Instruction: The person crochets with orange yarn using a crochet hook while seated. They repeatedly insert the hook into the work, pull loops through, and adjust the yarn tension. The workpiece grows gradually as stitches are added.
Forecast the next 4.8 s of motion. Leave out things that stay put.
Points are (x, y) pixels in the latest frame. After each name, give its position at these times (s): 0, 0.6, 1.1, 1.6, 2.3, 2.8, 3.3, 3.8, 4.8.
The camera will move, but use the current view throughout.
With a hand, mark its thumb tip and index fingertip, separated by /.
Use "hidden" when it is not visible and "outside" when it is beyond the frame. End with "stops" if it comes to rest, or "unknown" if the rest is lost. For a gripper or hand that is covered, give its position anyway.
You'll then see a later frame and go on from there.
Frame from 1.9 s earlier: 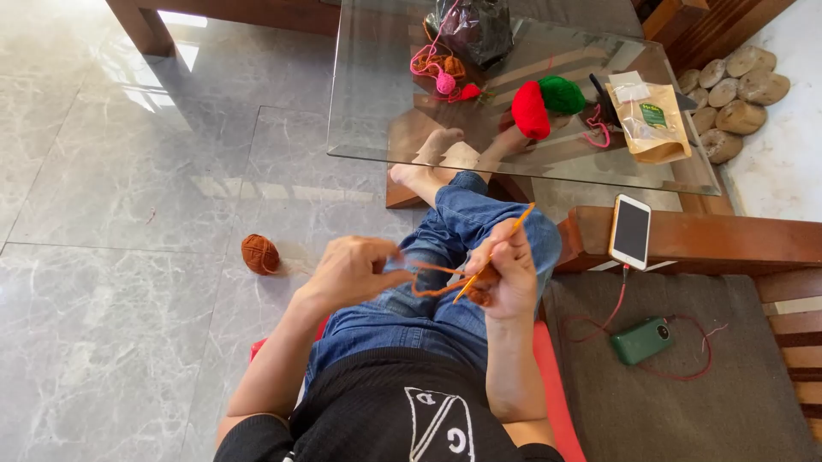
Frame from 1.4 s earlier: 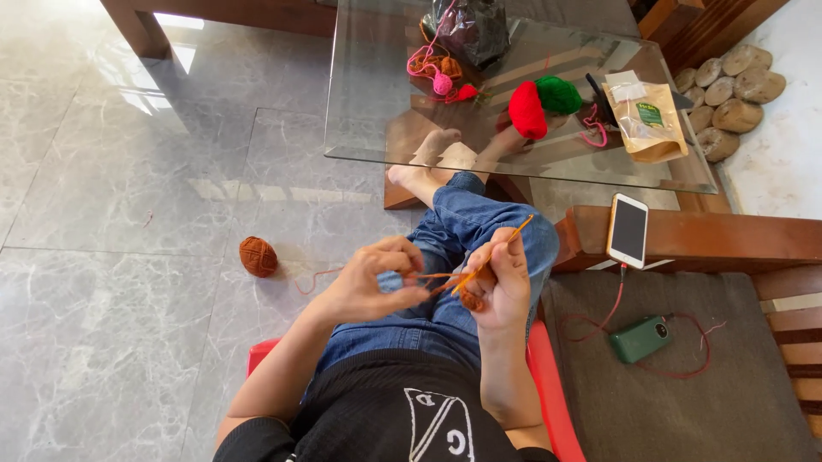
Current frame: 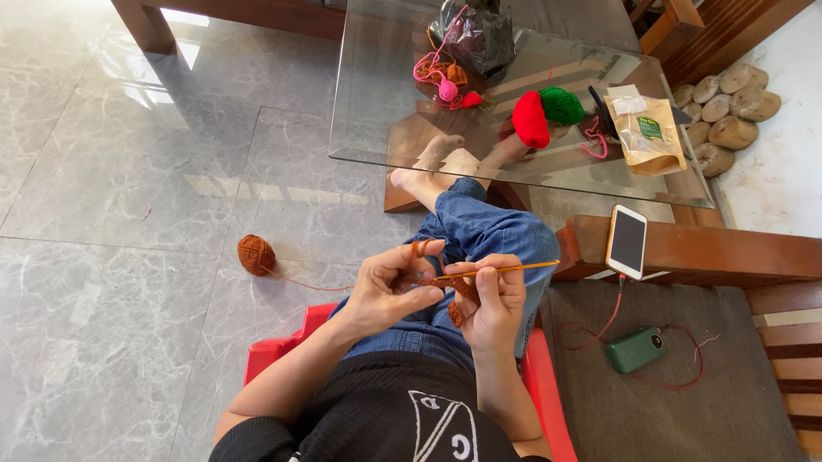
orange crochet hook: (496, 271) (506, 277) (504, 299) (476, 336) (513, 287) (514, 269) (504, 272) (507, 274) (475, 334)
orange crocheted piece: (462, 295) (463, 300) (457, 297) (441, 293) (460, 298) (480, 305) (466, 300) (466, 300) (441, 294)
left hand: (444, 296)/(439, 244) (442, 296)/(441, 245) (439, 287)/(437, 246) (430, 277)/(421, 247) (445, 291)/(440, 252) (426, 260)/(422, 264) (449, 302)/(447, 244) (449, 298)/(447, 246) (440, 283)/(428, 244)
right hand: (489, 268)/(486, 267) (498, 275)/(493, 276) (475, 291)/(474, 294) (447, 309)/(444, 306) (495, 278)/(498, 283) (508, 270)/(505, 271) (495, 271)/(493, 272) (498, 274)/(495, 273) (447, 311)/(455, 305)

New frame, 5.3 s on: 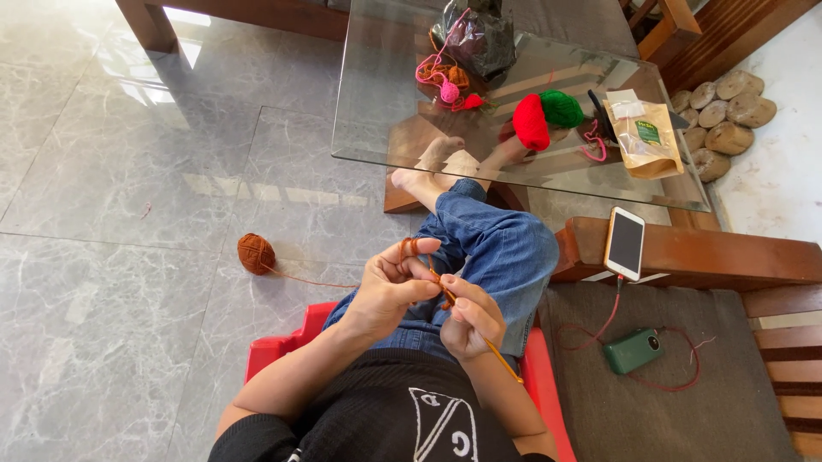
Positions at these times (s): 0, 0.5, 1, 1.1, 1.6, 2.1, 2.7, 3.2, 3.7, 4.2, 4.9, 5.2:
orange crochet hook: (478, 330) (507, 285) (497, 289) (511, 293) (483, 290) (488, 294) (493, 296) (456, 318) (494, 323) (501, 340) (484, 348) (494, 355)
orange crocheted piece: (444, 296) (457, 302) (471, 309) (481, 329) (457, 313) (467, 326) (452, 303) (444, 301) (451, 298) (444, 322) (452, 315) (452, 316)
left hand: (441, 291)/(435, 243) (437, 291)/(428, 261) (451, 312)/(439, 298) (446, 298)/(434, 296) (446, 327)/(403, 199) (391, 345)/(423, 280) (458, 298)/(429, 220) (446, 295)/(426, 232) (451, 300)/(433, 234) (435, 305)/(443, 255) (450, 309)/(446, 257) (444, 307)/(439, 251)
right hand: (454, 317)/(457, 305) (486, 283)/(483, 289) (496, 287)/(486, 289) (509, 291)/(499, 295) (477, 286)/(471, 288) (484, 292)/(476, 295) (477, 287)/(472, 287) (442, 300)/(439, 303) (479, 312)/(472, 302) (484, 332)/(475, 317) (462, 345)/(467, 332) (475, 346)/(474, 330)

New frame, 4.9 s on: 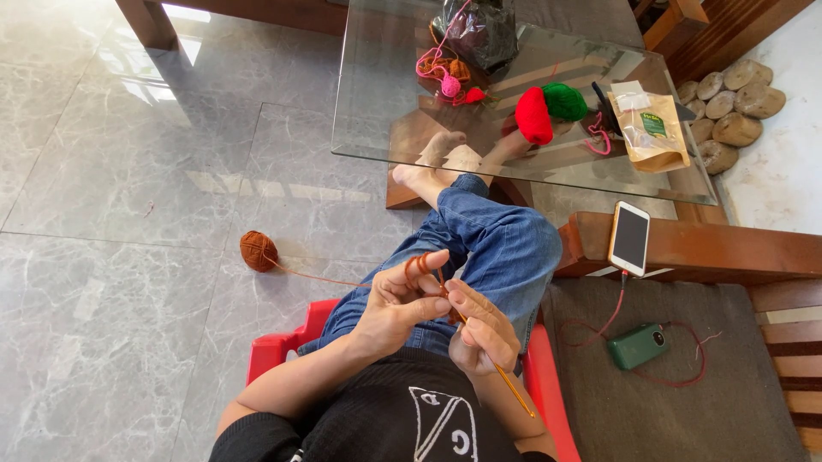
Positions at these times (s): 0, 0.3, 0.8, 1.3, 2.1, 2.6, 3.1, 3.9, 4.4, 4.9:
orange crochet hook: (485, 346) (496, 353) (510, 345) (510, 342) (512, 284) (494, 288) (501, 292) (499, 311) (511, 301) (513, 300)
orange crocheted piece: (453, 313) (453, 315) (439, 328) (447, 324) (452, 306) (446, 296) (452, 291) (434, 306) (431, 299) (444, 291)
left hand: (451, 307)/(447, 255) (445, 306)/(440, 249) (436, 306)/(443, 270) (442, 305)/(445, 256) (457, 305)/(462, 275) (438, 283)/(435, 247) (448, 287)/(444, 248) (426, 291)/(444, 260) (424, 285)/(440, 258) (442, 284)/(442, 262)
right hand: (463, 344)/(468, 331) (476, 345)/(476, 328) (491, 335)/(486, 328) (496, 337)/(487, 324) (506, 283)/(495, 288) (483, 285)/(479, 286) (487, 286)/(487, 281) (473, 299)/(472, 294) (492, 295)/(489, 289) (492, 292)/(491, 285)

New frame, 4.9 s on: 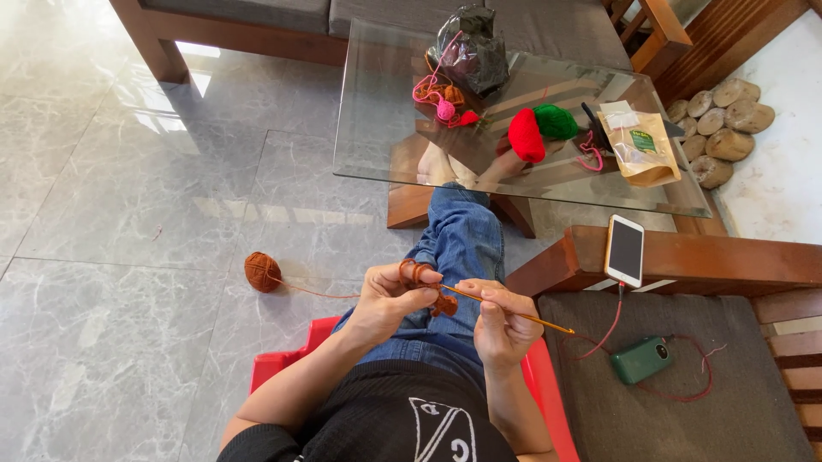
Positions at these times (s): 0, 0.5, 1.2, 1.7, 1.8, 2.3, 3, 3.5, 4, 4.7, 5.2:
orange crochet hook: (506, 308) (508, 312) (506, 297) (508, 314) (508, 313) (508, 316) (502, 325) (472, 285) (435, 214) (441, 246) (448, 245)
orange crocheted piece: (441, 302) (436, 304) (452, 295) (446, 304) (448, 305) (449, 306) (448, 305) (434, 271) (418, 243) (415, 246) (421, 249)
left hand: (438, 295)/(437, 274) (436, 293)/(436, 275) (442, 291)/(414, 227) (441, 293)/(439, 272) (443, 294)/(441, 274) (445, 295)/(441, 277) (444, 294)/(441, 276) (442, 281)/(419, 234) (382, 224)/(352, 181) (417, 244)/(355, 194) (419, 251)/(374, 199)
right hand: (486, 301)/(485, 295) (487, 306)/(484, 299) (501, 292)/(491, 294) (492, 305)/(483, 302) (493, 306)/(483, 302) (489, 309)/(480, 305) (482, 315)/(477, 306) (447, 271)/(444, 269) (432, 209)/(424, 212) (422, 239)/(420, 235) (438, 245)/(430, 243)

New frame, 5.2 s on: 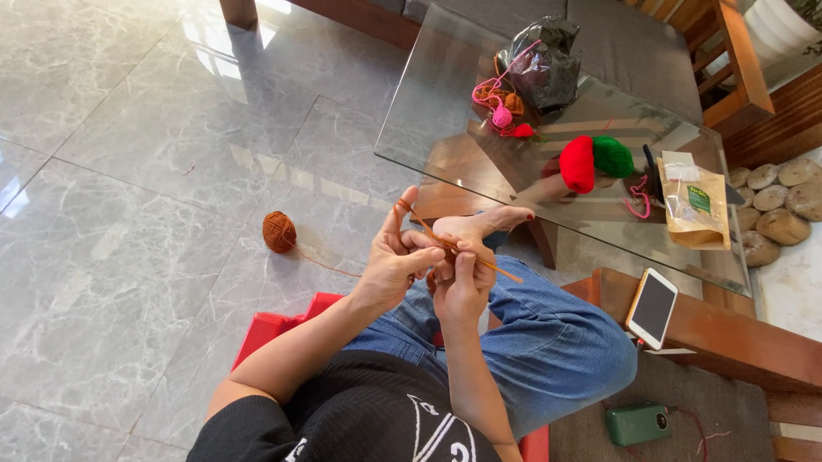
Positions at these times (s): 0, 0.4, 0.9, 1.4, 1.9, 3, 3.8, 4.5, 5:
orange crochet hook: (475, 258) (492, 257) (501, 266) (457, 292) (489, 302) (467, 278) (486, 305) (506, 300) (478, 275)
orange crocheted piece: (446, 254) (454, 274) (461, 275) (446, 269) (454, 278) (444, 272) (449, 279) (435, 300) (435, 277)
left hand: (443, 256)/(410, 191) (445, 271)/(432, 196) (444, 268)/(435, 201) (443, 259)/(420, 197) (440, 269)/(437, 211) (449, 267)/(445, 223) (450, 274)/(442, 213) (434, 285)/(451, 246) (454, 277)/(461, 244)
right hand: (465, 255)/(457, 250) (501, 254)/(488, 255) (501, 261)/(487, 262) (443, 272)/(445, 267) (474, 290)/(471, 283) (449, 264)/(452, 260) (477, 295)/(472, 286) (501, 294)/(486, 296) (473, 270)/(461, 275)

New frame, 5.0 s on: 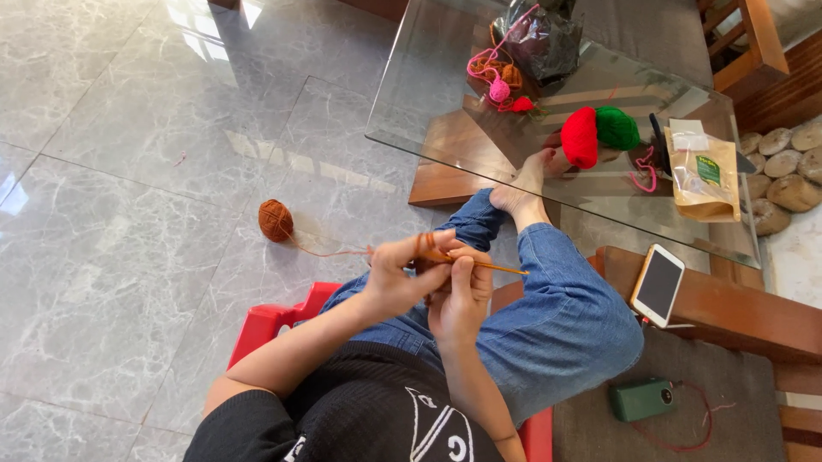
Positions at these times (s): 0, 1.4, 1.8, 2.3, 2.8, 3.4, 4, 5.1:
orange crochet hook: (475, 263) (585, 286) (536, 271) (483, 245) (479, 245) (471, 273) (491, 239) (450, 299)
orange crocheted piece: (430, 267) (537, 314) (504, 305) (469, 272) (445, 254) (441, 255) (451, 263) (437, 257)
left hand: (450, 266)/(457, 231) (415, 211)/(398, 137) (415, 240)/(400, 219) (413, 256)/(391, 268) (442, 270)/(406, 171) (434, 256)/(423, 194) (435, 265)/(433, 196) (433, 245)/(416, 192)
right hand: (469, 258)/(458, 263) (596, 284)/(576, 288) (538, 267)/(525, 277) (500, 230)/(487, 237) (477, 242)/(467, 241) (462, 256)/(455, 255) (497, 236)/(485, 238) (431, 274)/(437, 265)

